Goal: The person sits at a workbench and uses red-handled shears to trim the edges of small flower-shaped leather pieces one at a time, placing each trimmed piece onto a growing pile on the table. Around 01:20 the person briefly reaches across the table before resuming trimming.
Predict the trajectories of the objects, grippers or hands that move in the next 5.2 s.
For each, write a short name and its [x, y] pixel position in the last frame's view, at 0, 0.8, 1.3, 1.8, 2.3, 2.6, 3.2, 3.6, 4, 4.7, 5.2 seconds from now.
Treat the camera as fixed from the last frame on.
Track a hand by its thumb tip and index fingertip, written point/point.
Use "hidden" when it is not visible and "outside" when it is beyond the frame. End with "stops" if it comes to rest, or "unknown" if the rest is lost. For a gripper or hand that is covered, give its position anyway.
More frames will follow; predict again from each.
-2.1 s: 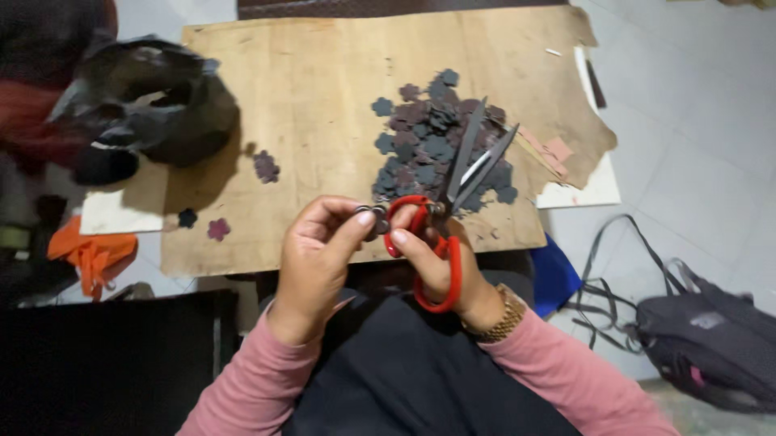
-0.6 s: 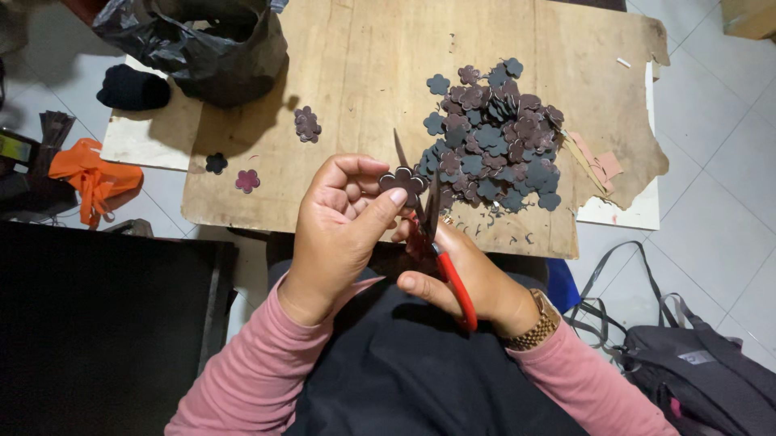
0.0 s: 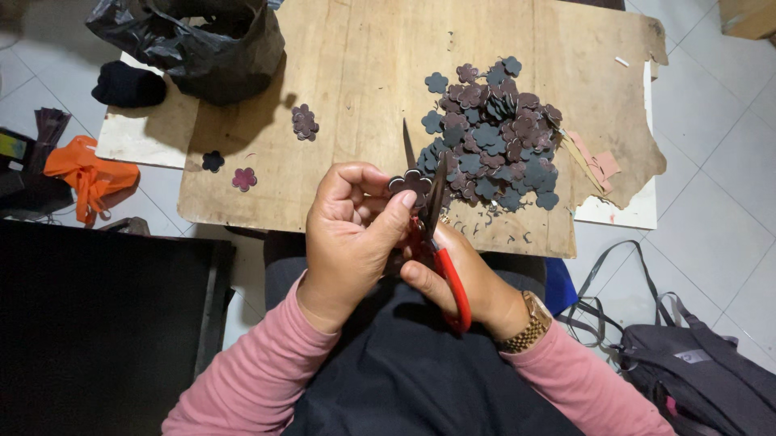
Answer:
dark brown leather flower piece: [410, 188] [406, 182] [398, 180] [397, 184] [404, 186] [412, 193] [420, 200] [422, 200] [421, 203] [424, 199] [417, 200]
left hand: [406, 200]/[385, 181] [404, 192]/[381, 174] [397, 190]/[373, 166] [398, 195]/[373, 167] [401, 196]/[392, 176] [405, 203]/[393, 191] [411, 206]/[405, 198] [414, 206]/[408, 200] [417, 208]/[411, 204] [413, 200]/[413, 193] [409, 200]/[409, 197]
right hand: [404, 273]/[390, 220] [429, 254]/[411, 254] [427, 255]/[417, 261] [426, 268]/[419, 260] [432, 266]/[414, 263] [441, 266]/[413, 263] [441, 267]/[414, 262] [441, 263]/[417, 259] [438, 273]/[417, 259] [439, 263]/[425, 256] [434, 268]/[422, 257]

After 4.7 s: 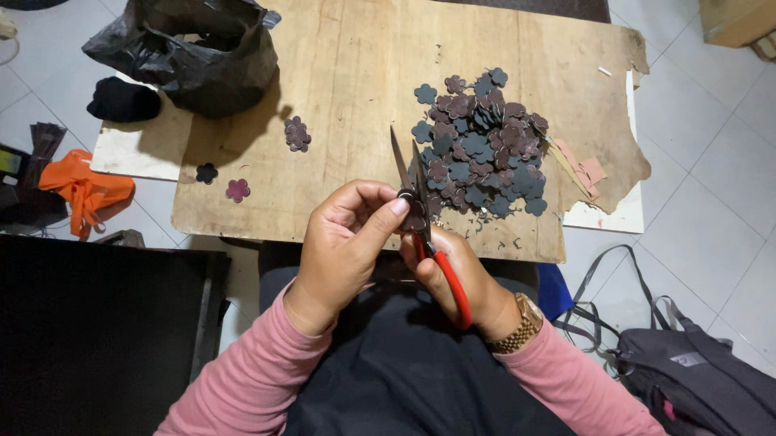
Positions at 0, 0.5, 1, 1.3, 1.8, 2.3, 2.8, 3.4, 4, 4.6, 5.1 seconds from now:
dark brown leather flower piece: [410, 207] [403, 208] [396, 213] [392, 213] [384, 212] [373, 210] [366, 201] [360, 190] [360, 183] [371, 190] [378, 196]
left hand: [399, 209]/[399, 201] [396, 208]/[396, 205] [388, 209]/[389, 206] [385, 208]/[385, 203] [378, 204]/[381, 198] [377, 211]/[372, 192] [374, 204]/[359, 178] [368, 196]/[353, 160] [366, 191]/[342, 151] [376, 200]/[352, 157] [383, 206]/[359, 162]
right hand: [424, 269]/[413, 263] [420, 274]/[410, 264] [416, 274]/[411, 267] [414, 273]/[409, 266] [412, 272]/[385, 245] [409, 271]/[412, 274] [409, 270]/[414, 274] [407, 271]/[418, 277] [408, 273]/[420, 277] [413, 279]/[416, 271] [416, 281]/[412, 268]

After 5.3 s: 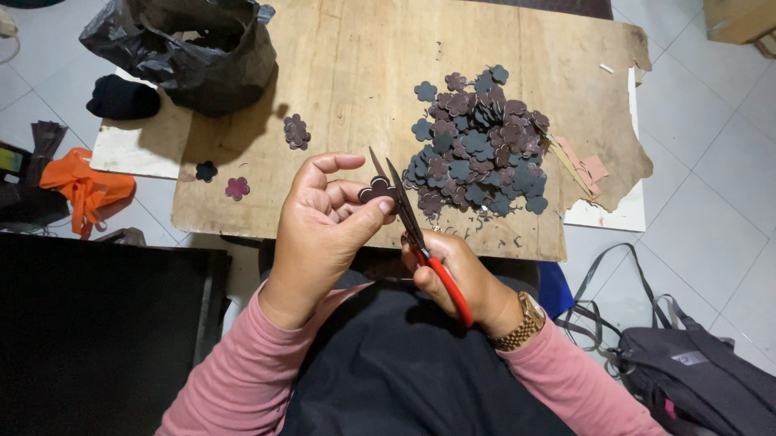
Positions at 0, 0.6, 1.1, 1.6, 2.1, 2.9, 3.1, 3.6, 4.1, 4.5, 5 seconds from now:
red-handled shears: [415, 236] [431, 228] [422, 236] [421, 239] [421, 241] [418, 236] [419, 232] [482, 222] [498, 224] [498, 222] [433, 234]
dark brown leather flower piece: [378, 194] [384, 195] [393, 201] [399, 216] [405, 223] [399, 219] [395, 217] [418, 235] [426, 231] [428, 230] [409, 217]
left hand: [381, 204]/[361, 162] [375, 197]/[374, 188] [390, 202]/[384, 192] [401, 216]/[391, 208] [402, 219]/[392, 215] [398, 217]/[389, 208] [397, 214]/[389, 204] [412, 228]/[418, 206] [415, 236]/[418, 205] [419, 228]/[415, 219] [400, 213]/[402, 206]
right hand: [417, 276]/[419, 270] [439, 270]/[412, 259] [424, 282]/[392, 235] [421, 283]/[394, 254] [422, 286]/[395, 251] [420, 277]/[413, 269] [420, 265]/[412, 263] [437, 238]/[432, 243] [449, 233]/[440, 239] [440, 239]/[440, 242] [412, 267]/[406, 247]

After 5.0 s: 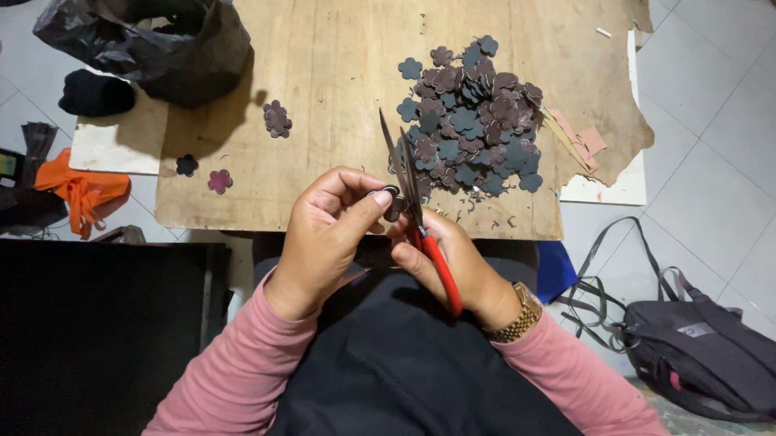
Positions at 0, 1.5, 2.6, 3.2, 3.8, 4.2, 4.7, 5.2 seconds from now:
dark brown leather flower piece: [390, 202] [349, 164] [355, 167] [361, 177] [365, 184] [369, 187] stops
left hand: [381, 198]/[383, 191] [344, 169]/[339, 156] [349, 178]/[357, 142] [363, 184]/[366, 154] [367, 188]/[372, 162] [374, 192]/[379, 165] stops
right hand: [396, 254]/[391, 233] [395, 242]/[392, 227] stops

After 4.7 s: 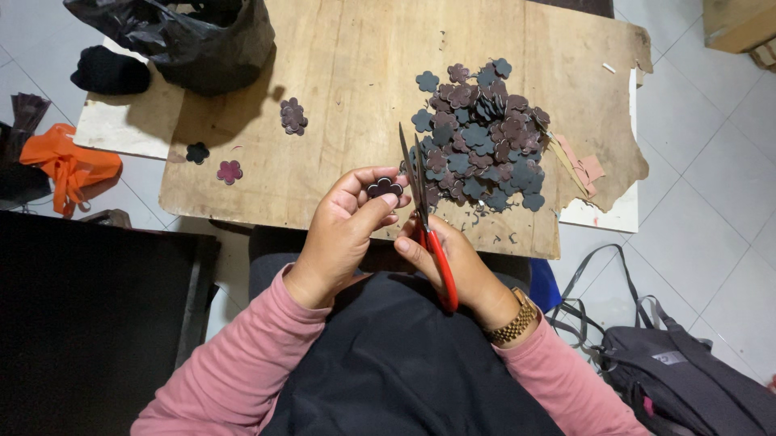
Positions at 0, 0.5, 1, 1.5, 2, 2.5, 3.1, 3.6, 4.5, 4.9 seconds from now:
red-handled shears: [423, 218] [423, 218] [425, 217] [425, 215] [425, 214] [426, 213] [426, 212] [428, 211] [442, 210] [475, 203]
dark brown leather flower piece: [384, 191] [387, 194] [389, 196] [387, 202] [387, 204] [388, 206] [388, 207] [389, 207] [399, 194] [415, 206]
left hand: [390, 197]/[395, 173] [393, 200]/[399, 175] [396, 203]/[404, 177] [396, 202]/[403, 180] [397, 202]/[404, 180] [397, 202]/[403, 181] [397, 202]/[405, 182] [398, 201]/[406, 183] [391, 199]/[394, 162] [404, 210]/[408, 179]
right hand: [399, 244]/[403, 240] [398, 248]/[402, 237] [400, 246]/[397, 228] [401, 245]/[399, 233] [400, 242]/[399, 237] [399, 240]/[398, 234] [400, 239]/[395, 233] [401, 237]/[394, 227] [413, 233]/[415, 226] [442, 219]/[435, 220]

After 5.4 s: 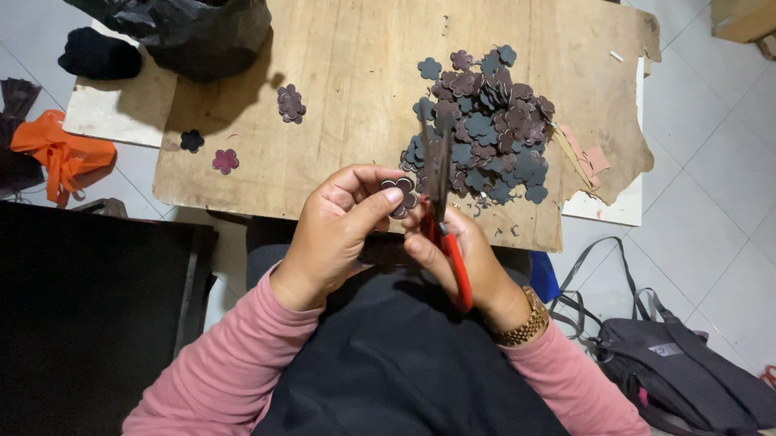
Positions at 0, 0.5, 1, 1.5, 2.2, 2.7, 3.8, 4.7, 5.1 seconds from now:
red-handled shears: [439, 216] [425, 231] stops
dark brown leather flower piece: [399, 197] [402, 207] [407, 211] [415, 211] [416, 208] [412, 206] [391, 210] [397, 208] [395, 203]
left hand: [392, 193]/[399, 180] [396, 202]/[396, 195] [401, 207]/[398, 204] [408, 207]/[405, 204] [407, 202]/[407, 197] [406, 199]/[402, 193] [394, 206]/[397, 196] [397, 202]/[397, 199] [398, 200]/[400, 191]
right hand: [409, 242]/[410, 216] [409, 270]/[394, 234] [412, 275]/[393, 237] [422, 272]/[406, 249] [430, 264]/[417, 258] [435, 267]/[416, 257] [422, 266]/[405, 254] [422, 273]/[397, 240] [423, 260]/[420, 263]

